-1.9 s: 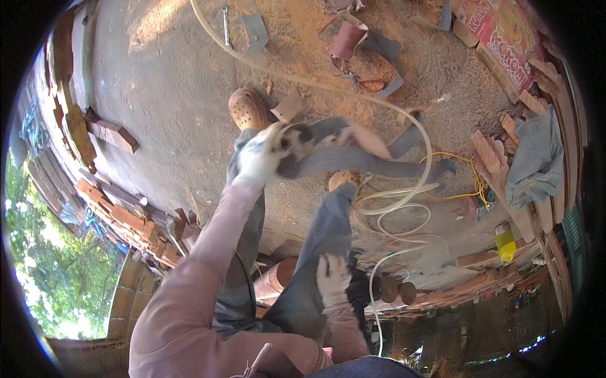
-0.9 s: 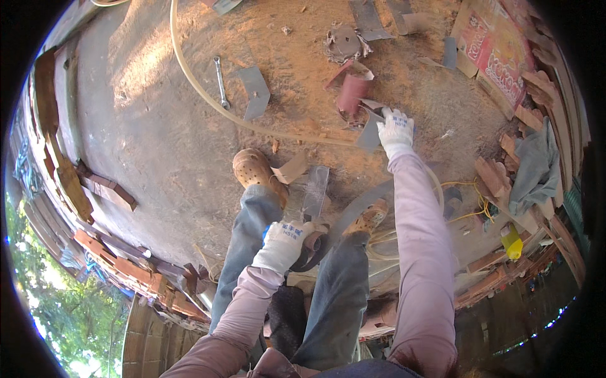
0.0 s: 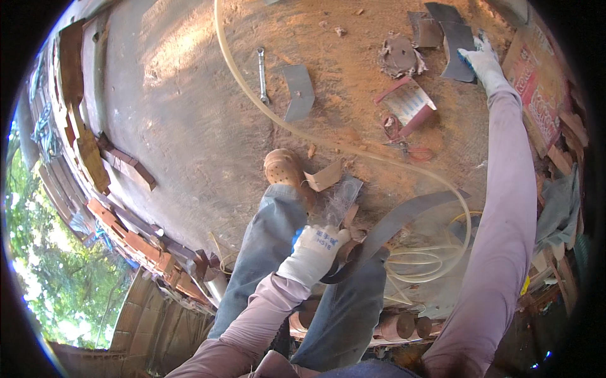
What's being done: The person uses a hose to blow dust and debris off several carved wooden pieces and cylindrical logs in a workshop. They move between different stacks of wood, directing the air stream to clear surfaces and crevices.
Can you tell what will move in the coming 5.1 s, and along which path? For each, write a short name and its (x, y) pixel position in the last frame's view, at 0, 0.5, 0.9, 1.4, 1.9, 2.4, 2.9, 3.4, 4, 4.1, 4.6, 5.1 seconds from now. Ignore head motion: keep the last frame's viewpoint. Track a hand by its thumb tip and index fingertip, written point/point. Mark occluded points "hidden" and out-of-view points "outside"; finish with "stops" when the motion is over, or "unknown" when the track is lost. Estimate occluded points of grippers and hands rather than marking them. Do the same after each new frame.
bundle of used sandpaper strips: (356, 241) (353, 244) (362, 239) (324, 206) (349, 245) (331, 246) (264, 230) (339, 112) hidden hidden hidden hidden
long gray sandpaper sheet: (454, 43) (490, 105) (430, 180) hidden hidden hidden hidden hidden hidden hidden hidden hidden
brown sandpaper scrap: (428, 33) (472, 82) (398, 168) hidden hidden hidden hidden hidden hidden hidden hidden hidden
worn gray sandpaper piece: (417, 24) (417, 24) (417, 24) (417, 24) (428, 39) (345, 111) (444, 314) (374, 370) hidden hidden hidden hidden
bent gray sandpaper piece: (298, 92) (298, 92) (298, 92) (298, 92) (298, 92) (294, 99) (504, 308) outside hidden hidden hidden hidden
dark sandpaper scrap: (470, 229) (470, 229) (470, 229) (470, 229) (470, 229) (470, 229) (470, 229) (470, 229) (470, 229) (470, 229) (470, 229) (460, 215)
left hand: (335, 248)/(343, 237) (332, 245)/(338, 233) (334, 229)/(342, 205) (295, 193)/(315, 179) (317, 240)/(331, 223) (305, 237)/(314, 225) (266, 267)/(251, 233) outside/(221, 262) unknown
right hand: (460, 48)/(469, 33) (485, 97)/(495, 91) (417, 177)/(415, 166) (351, 196)/(361, 153) (425, 49)/(420, 22) (306, 117)/(294, 110) (469, 316)/(479, 305) (392, 371)/(395, 368) unknown

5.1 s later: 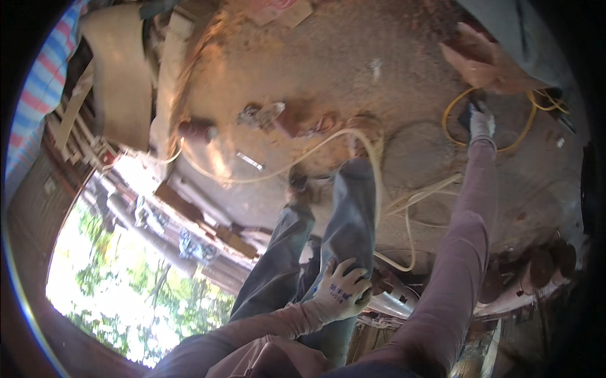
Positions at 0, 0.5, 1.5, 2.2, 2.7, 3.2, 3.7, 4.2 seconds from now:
dark sandpaper scrap: (470, 112) (459, 145) hidden hidden hidden hidden hidden hidden
metal wrench: (250, 161) (250, 161) (250, 161) (250, 161) (253, 147) (262, 145) (248, 186) (253, 182)
red-handled scissors: (322, 125) (322, 125) (322, 125) (290, 177) (262, 217) (252, 206) (245, 204) (254, 202)
large red sandpaper roll: (197, 131) (197, 131) (197, 131) (197, 131) (197, 131) (197, 131) (195, 133) (216, 152)
left hand: (368, 292)/(367, 284) (373, 294)/(372, 286) (358, 296)/(361, 280) (307, 269)/(299, 240) (251, 216)/(258, 213) (240, 203)/(243, 198) (227, 196)/(236, 197) (234, 195)/(240, 189)
right hand: (469, 105)/(478, 102) (469, 134)/(479, 132) (319, 109)/(316, 100) (285, 185)/(285, 183) (233, 168)/(237, 160) (244, 157)/(241, 151) (208, 139)/(190, 132) (226, 165)/(219, 152)

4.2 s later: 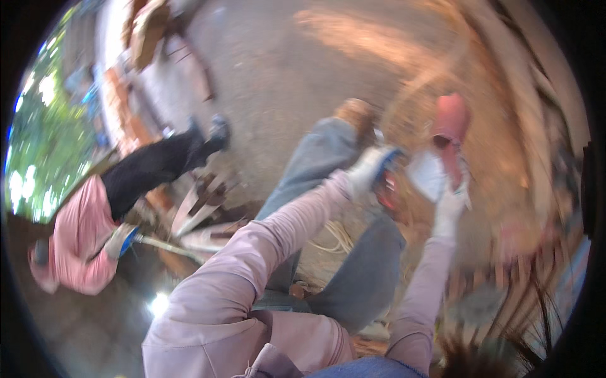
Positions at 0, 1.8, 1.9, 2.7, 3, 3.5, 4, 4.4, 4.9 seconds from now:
metal wrench: (379, 138) (458, 187) (458, 178) (505, 284) (539, 313) (504, 339) (483, 351) (457, 358) (423, 368)
red-handled scissors: (386, 189) (420, 237) (421, 239) (448, 303) (493, 313) (482, 339) (460, 353) (437, 356) (406, 363)
large red sandpaper roll: (449, 128) (450, 228) (454, 219) (481, 300) (514, 319) (504, 334) (465, 353) (445, 356) (414, 367)
left hand: (392, 154)/(397, 158) (441, 235)/(438, 224) (447, 224)/(447, 211) (467, 311)/(464, 304) (508, 327)/(499, 320) (490, 340)/(479, 338) (463, 360)/(466, 355) (439, 362)/(443, 357) (409, 369)/(411, 365)
right hand: (448, 177)/(461, 167) (358, 299)/(360, 299) (355, 295)/(357, 295) (342, 323)/(338, 312) (287, 302)/(284, 292) (338, 334)/(337, 336) (345, 355)/(345, 351) (332, 330)/(336, 332) (330, 350)/(331, 349)

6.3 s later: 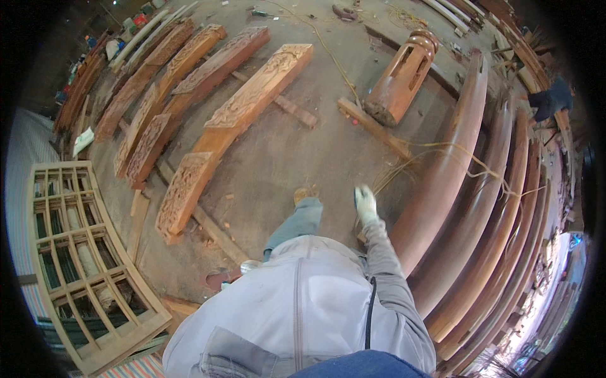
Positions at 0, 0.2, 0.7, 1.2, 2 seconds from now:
red-handled scissors: hidden (234, 240) (255, 97) (274, 58) outside
large red sandpaper roll: (220, 280) (215, 234) (239, 82) (257, 54) outside
left hand: (232, 261)/(245, 262) (224, 227)/(237, 231) (234, 85)/(250, 91) (261, 53)/(273, 52) outside
right hand: (358, 192)/(359, 194) (371, 237)/(368, 240) (396, 149)/(392, 152) (388, 44)/(388, 49) (384, 14)/(383, 16)

